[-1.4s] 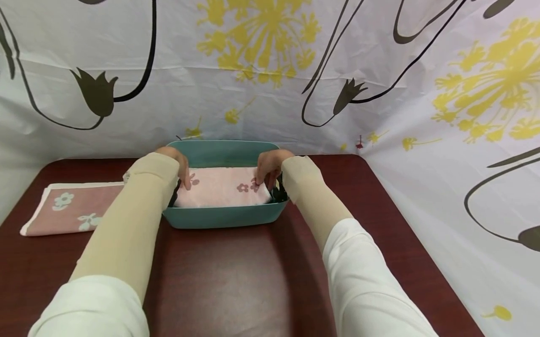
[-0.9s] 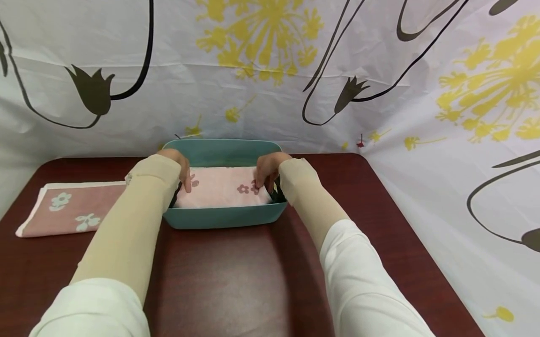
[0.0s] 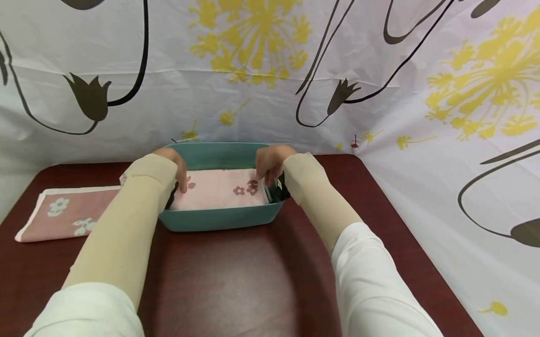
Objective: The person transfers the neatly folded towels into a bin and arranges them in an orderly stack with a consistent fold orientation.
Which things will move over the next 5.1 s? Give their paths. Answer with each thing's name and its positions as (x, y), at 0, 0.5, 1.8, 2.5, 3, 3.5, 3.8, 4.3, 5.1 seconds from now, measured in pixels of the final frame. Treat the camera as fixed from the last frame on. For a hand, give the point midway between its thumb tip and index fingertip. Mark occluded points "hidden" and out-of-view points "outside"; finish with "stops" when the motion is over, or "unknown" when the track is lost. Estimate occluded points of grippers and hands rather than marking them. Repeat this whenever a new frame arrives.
left hand: (189, 188) (188, 188) (185, 189) (185, 190) (184, 196) (170, 203) (164, 206) (148, 209) (117, 215)
right hand: (262, 178) (265, 177) (268, 185) (267, 190) (258, 198) (240, 213) (227, 221) (199, 235) (171, 247)

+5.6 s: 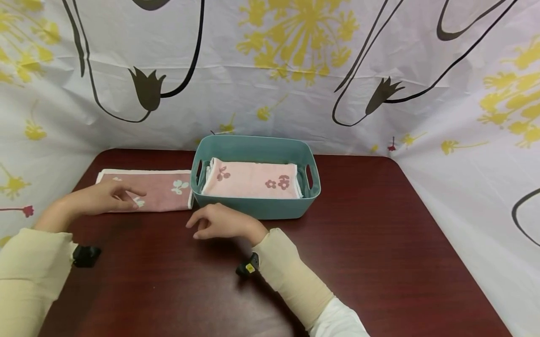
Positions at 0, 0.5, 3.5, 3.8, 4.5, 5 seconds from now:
left hand: (146, 201) (128, 203) unknown
right hand: (196, 233) (182, 233) (166, 196) (169, 195) (176, 194) (178, 194)

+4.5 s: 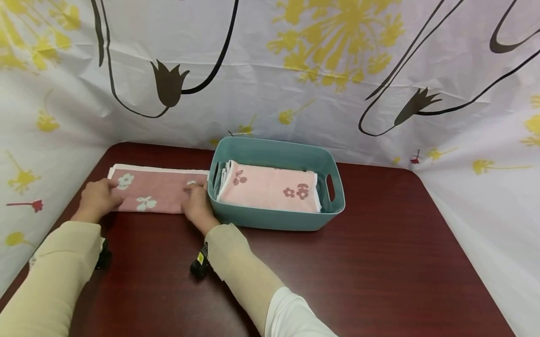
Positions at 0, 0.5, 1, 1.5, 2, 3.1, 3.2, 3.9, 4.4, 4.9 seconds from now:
dark pink towel with white flowers: (156, 190) (156, 189) (157, 190) (156, 190) (152, 190) (129, 182) (128, 181) (121, 178) (122, 175) (142, 169)
left hand: (122, 190) (123, 190) (123, 190) (124, 188) (117, 188) (89, 180) (87, 180) (78, 177) (77, 172) (99, 165)
right hand: (190, 195) (192, 195) (191, 194) (192, 191) (190, 190) (178, 181) (177, 181) (174, 178) (178, 173) (196, 167)

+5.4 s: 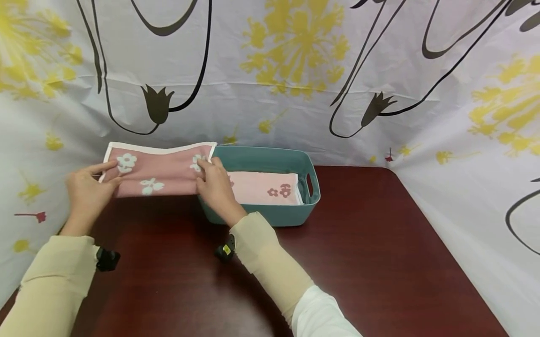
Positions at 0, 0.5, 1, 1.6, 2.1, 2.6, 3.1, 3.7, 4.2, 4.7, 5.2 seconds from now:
dark pink towel with white flowers: (158, 170) (179, 168) (198, 167) (217, 167) (231, 168) (245, 168) (255, 168) (259, 173) (257, 172) (259, 177) (259, 182)
left hand: (123, 168) (146, 166) (166, 161) (185, 161) (199, 163) (215, 163) (225, 163) (234, 166) (231, 167) (233, 168) (231, 175)
right hand: (203, 167) (224, 166) (241, 165) (259, 166) (273, 168) (287, 169) (294, 167) (299, 168) (297, 167) (297, 170) (296, 174)

